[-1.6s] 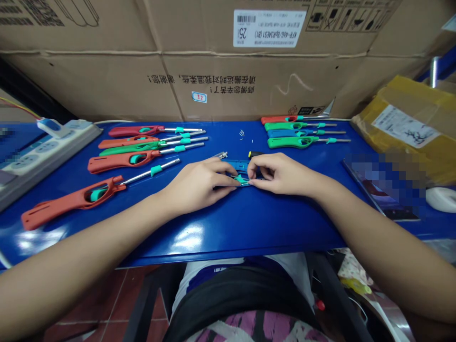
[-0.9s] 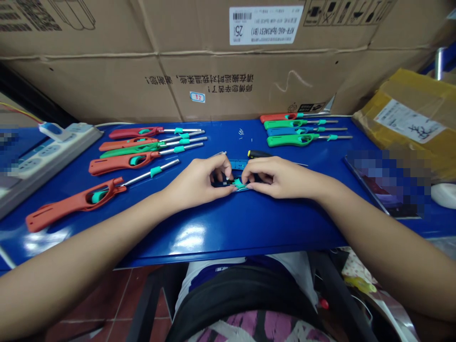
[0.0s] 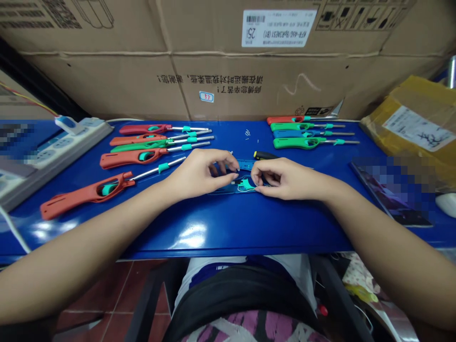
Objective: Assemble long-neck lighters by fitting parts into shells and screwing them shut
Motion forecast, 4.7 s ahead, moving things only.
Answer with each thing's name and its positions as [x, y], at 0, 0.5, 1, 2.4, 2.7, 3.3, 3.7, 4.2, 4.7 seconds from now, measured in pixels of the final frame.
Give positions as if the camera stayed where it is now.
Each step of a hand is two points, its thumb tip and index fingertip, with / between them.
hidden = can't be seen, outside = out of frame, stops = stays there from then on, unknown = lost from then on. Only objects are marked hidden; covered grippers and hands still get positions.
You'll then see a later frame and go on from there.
clear lighter gas tank: [226, 154] [226, 154] [222, 154] [240, 169] [240, 169] [240, 171] [240, 172] [240, 173] [241, 169]
left hand: [236, 177]/[236, 173] [228, 169]/[229, 166] [217, 158]/[220, 151] [239, 168]/[237, 171] [238, 168]/[237, 171] [238, 168]/[237, 172] [239, 170]/[238, 174] [241, 171]/[239, 175] [240, 168]/[240, 172]
right hand: [260, 190]/[257, 188] [261, 189]/[244, 188] [265, 190]/[246, 188] [250, 180]/[259, 184] [251, 180]/[256, 185] [252, 180]/[258, 188] [252, 182]/[258, 188] [255, 182]/[257, 189] [252, 173]/[255, 176]

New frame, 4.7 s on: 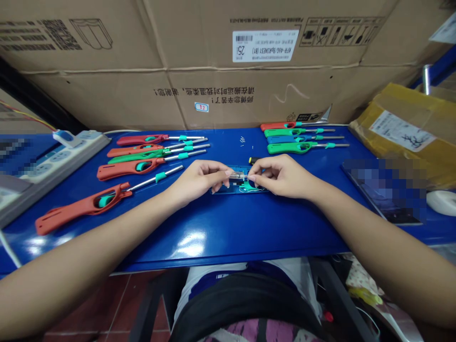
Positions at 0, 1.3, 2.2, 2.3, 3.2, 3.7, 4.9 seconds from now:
clear lighter gas tank: [236, 176] [236, 176] [237, 176] [237, 176] [235, 174] [233, 181] [227, 184]
left hand: [235, 175]/[236, 178] [236, 174]/[235, 180] [238, 178]/[241, 178] [238, 178]/[240, 178] [236, 173]/[237, 174] [233, 180]/[230, 183] [226, 184]/[223, 177]
right hand: [248, 180]/[251, 182] [248, 178]/[250, 181] [243, 179]/[251, 183] [242, 179]/[250, 181] [247, 177]/[249, 178] [249, 178]/[250, 179] [240, 180]/[237, 176]

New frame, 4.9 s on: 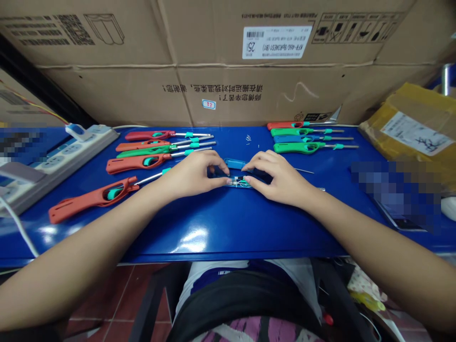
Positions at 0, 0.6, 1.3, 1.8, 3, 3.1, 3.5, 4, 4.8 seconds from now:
blue long-neck lighter: [242, 184] [242, 187] [252, 187] stops
blue lighter shell half: [236, 164] [236, 164] [236, 164] [236, 164] [236, 164] [236, 164] [246, 165] [249, 161] [247, 171]
left hand: [232, 182]/[229, 175] [234, 185]/[232, 182] [238, 190]/[247, 187] [236, 190]/[249, 190] [236, 191]/[253, 193] [236, 191]/[253, 193] [238, 192]/[253, 192] [236, 172]/[246, 155] [237, 182]/[240, 165]
right hand: [245, 178]/[243, 174] [243, 183]/[248, 181] [270, 187]/[274, 185] [267, 188]/[272, 187] [263, 188]/[261, 190] [263, 188]/[261, 190] [264, 176]/[260, 175] [264, 159]/[267, 161] [260, 164]/[261, 158]

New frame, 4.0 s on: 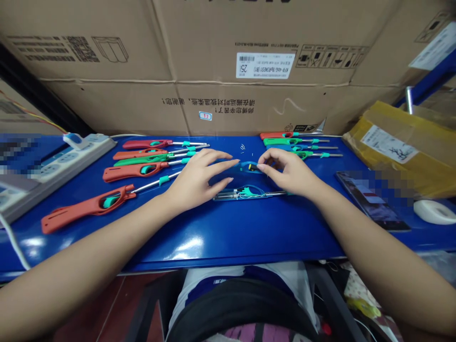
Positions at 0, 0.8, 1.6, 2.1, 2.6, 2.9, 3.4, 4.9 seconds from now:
blue lighter shell half: [243, 169] [242, 179] [238, 192] stops
left hand: [232, 179]/[240, 163] [232, 189]/[235, 173] [230, 201]/[232, 192] [231, 201]/[234, 192] [231, 201]/[234, 191] [232, 202]/[233, 192] [232, 202]/[234, 192] [227, 202]/[230, 193]
right hand: [257, 167]/[260, 169] [253, 171]/[254, 166] [251, 199]/[245, 187] stops

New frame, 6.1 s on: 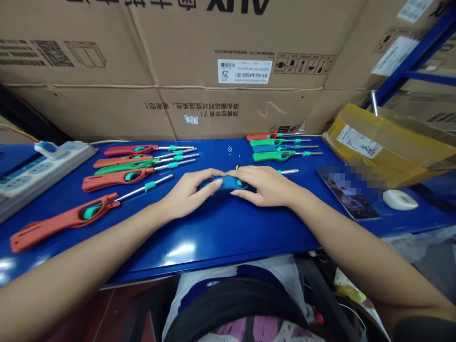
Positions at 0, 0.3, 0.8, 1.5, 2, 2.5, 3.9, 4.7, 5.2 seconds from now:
blue long-neck lighter: [230, 184] [229, 187] [230, 185] [213, 161] [220, 175] [220, 175] [253, 129] [267, 135] [263, 135]
left hand: [225, 184]/[227, 182] [222, 193]/[231, 182] [219, 188]/[224, 183] [198, 155]/[192, 176] [214, 169]/[202, 188] [215, 169]/[202, 189] [237, 137]/[235, 147] [265, 145]/[264, 141] [266, 154]/[264, 146]
right hand: [233, 194]/[225, 178] [233, 192]/[226, 184] [236, 192]/[232, 184] [257, 164]/[254, 160] [243, 181]/[243, 181] [244, 178]/[240, 174] [251, 166]/[269, 156] [248, 172]/[265, 155] [250, 171]/[266, 156]

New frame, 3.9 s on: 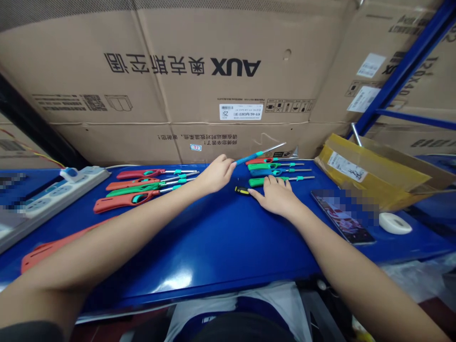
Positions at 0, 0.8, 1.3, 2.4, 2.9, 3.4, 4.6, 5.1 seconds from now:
blue long-neck lighter: [248, 159] [262, 161] stops
blue long-neck lighter: [264, 173] [264, 173] [266, 172] [229, 196] [232, 214] [230, 215] stops
left hand: [236, 164]/[234, 172] [262, 169]/[262, 165] [263, 177]/[262, 170] [216, 199]/[218, 197] [224, 221]/[226, 211] [225, 222]/[227, 215] [219, 201]/[222, 198] [216, 203]/[218, 198]
right hand: [249, 189]/[266, 179] [247, 194]/[263, 178] [248, 193]/[263, 179] [239, 200]/[239, 192] [238, 227]/[241, 209] [235, 226]/[239, 212] [233, 204]/[240, 204] [236, 207]/[236, 205]

